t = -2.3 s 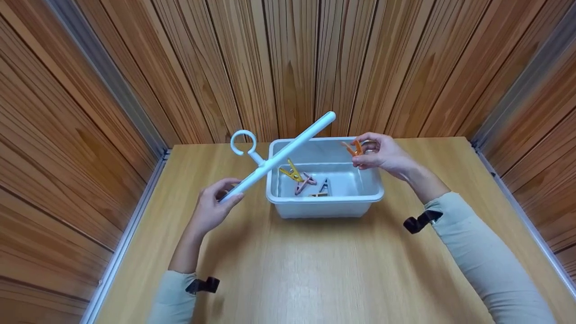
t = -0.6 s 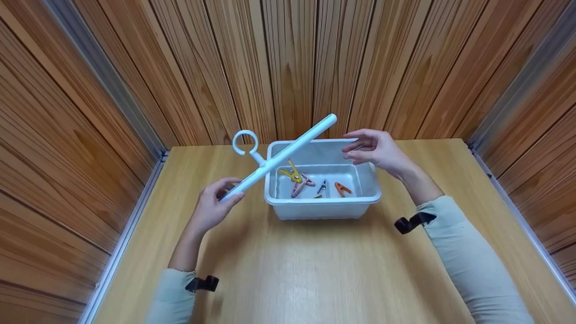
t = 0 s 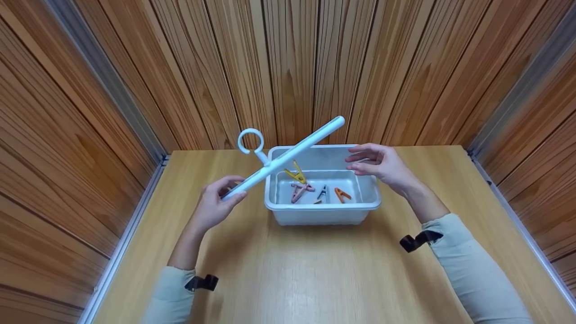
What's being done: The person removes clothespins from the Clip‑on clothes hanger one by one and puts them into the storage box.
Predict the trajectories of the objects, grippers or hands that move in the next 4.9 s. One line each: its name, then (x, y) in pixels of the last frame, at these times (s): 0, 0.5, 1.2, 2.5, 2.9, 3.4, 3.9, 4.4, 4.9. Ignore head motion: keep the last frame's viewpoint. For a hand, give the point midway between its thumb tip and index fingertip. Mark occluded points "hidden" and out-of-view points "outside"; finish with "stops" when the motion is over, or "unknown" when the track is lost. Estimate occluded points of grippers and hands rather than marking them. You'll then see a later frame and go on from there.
light blue clip-on clothes hanger: (272, 167) (275, 161) (288, 159) (312, 167) (313, 169) (314, 172) (316, 177) (320, 185) (320, 189)
yellow clothespin: (298, 175) (302, 170) (313, 171) (335, 181) (337, 184) (338, 184) (339, 192) (341, 203) (342, 207)
left hand: (250, 187) (253, 180) (264, 176) (283, 181) (286, 183) (288, 184) (289, 188) (293, 194) (293, 198)
right hand: (354, 159) (356, 163) (347, 175) (342, 181) (342, 183) (343, 184) (345, 183) (345, 196) (344, 199)

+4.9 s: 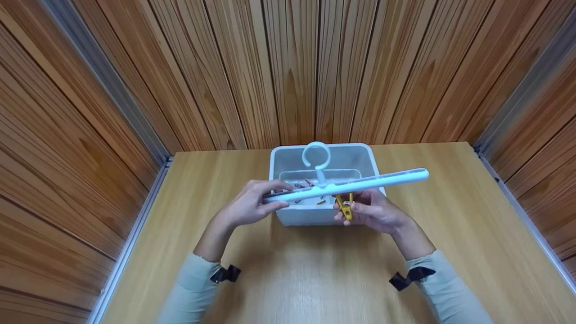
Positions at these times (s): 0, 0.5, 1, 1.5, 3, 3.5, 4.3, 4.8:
light blue clip-on clothes hanger: (323, 190) (319, 186) (319, 188) (317, 186) (305, 178) (295, 175) (275, 179) (277, 179)
yellow clothespin: (346, 208) (349, 203) (349, 202) (348, 193) (357, 176) (354, 171) (350, 164) (344, 165)
left hand: (296, 200) (292, 197) (292, 199) (291, 198) (283, 195) (274, 196) (256, 199) (257, 200)
right hand: (348, 200) (350, 197) (350, 199) (348, 193) (358, 180) (356, 173) (353, 165) (354, 160)

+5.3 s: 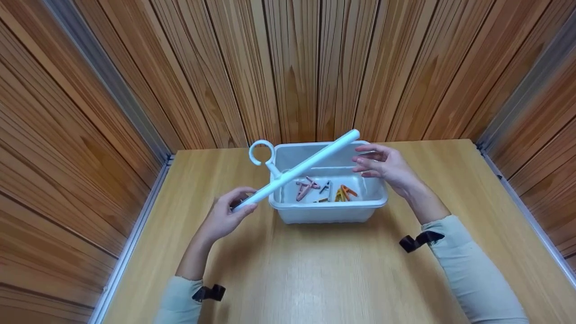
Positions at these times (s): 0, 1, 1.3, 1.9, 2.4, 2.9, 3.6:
light blue clip-on clothes hanger: (283, 179) (305, 220) (308, 228) (317, 243) (321, 257) (322, 264) (323, 268)
left hand: (262, 200) (281, 228) (283, 235) (292, 249) (296, 259) (297, 265) (299, 271)
right hand: (361, 155) (389, 156) (399, 158) (406, 164) (415, 167) (417, 176) (419, 183)

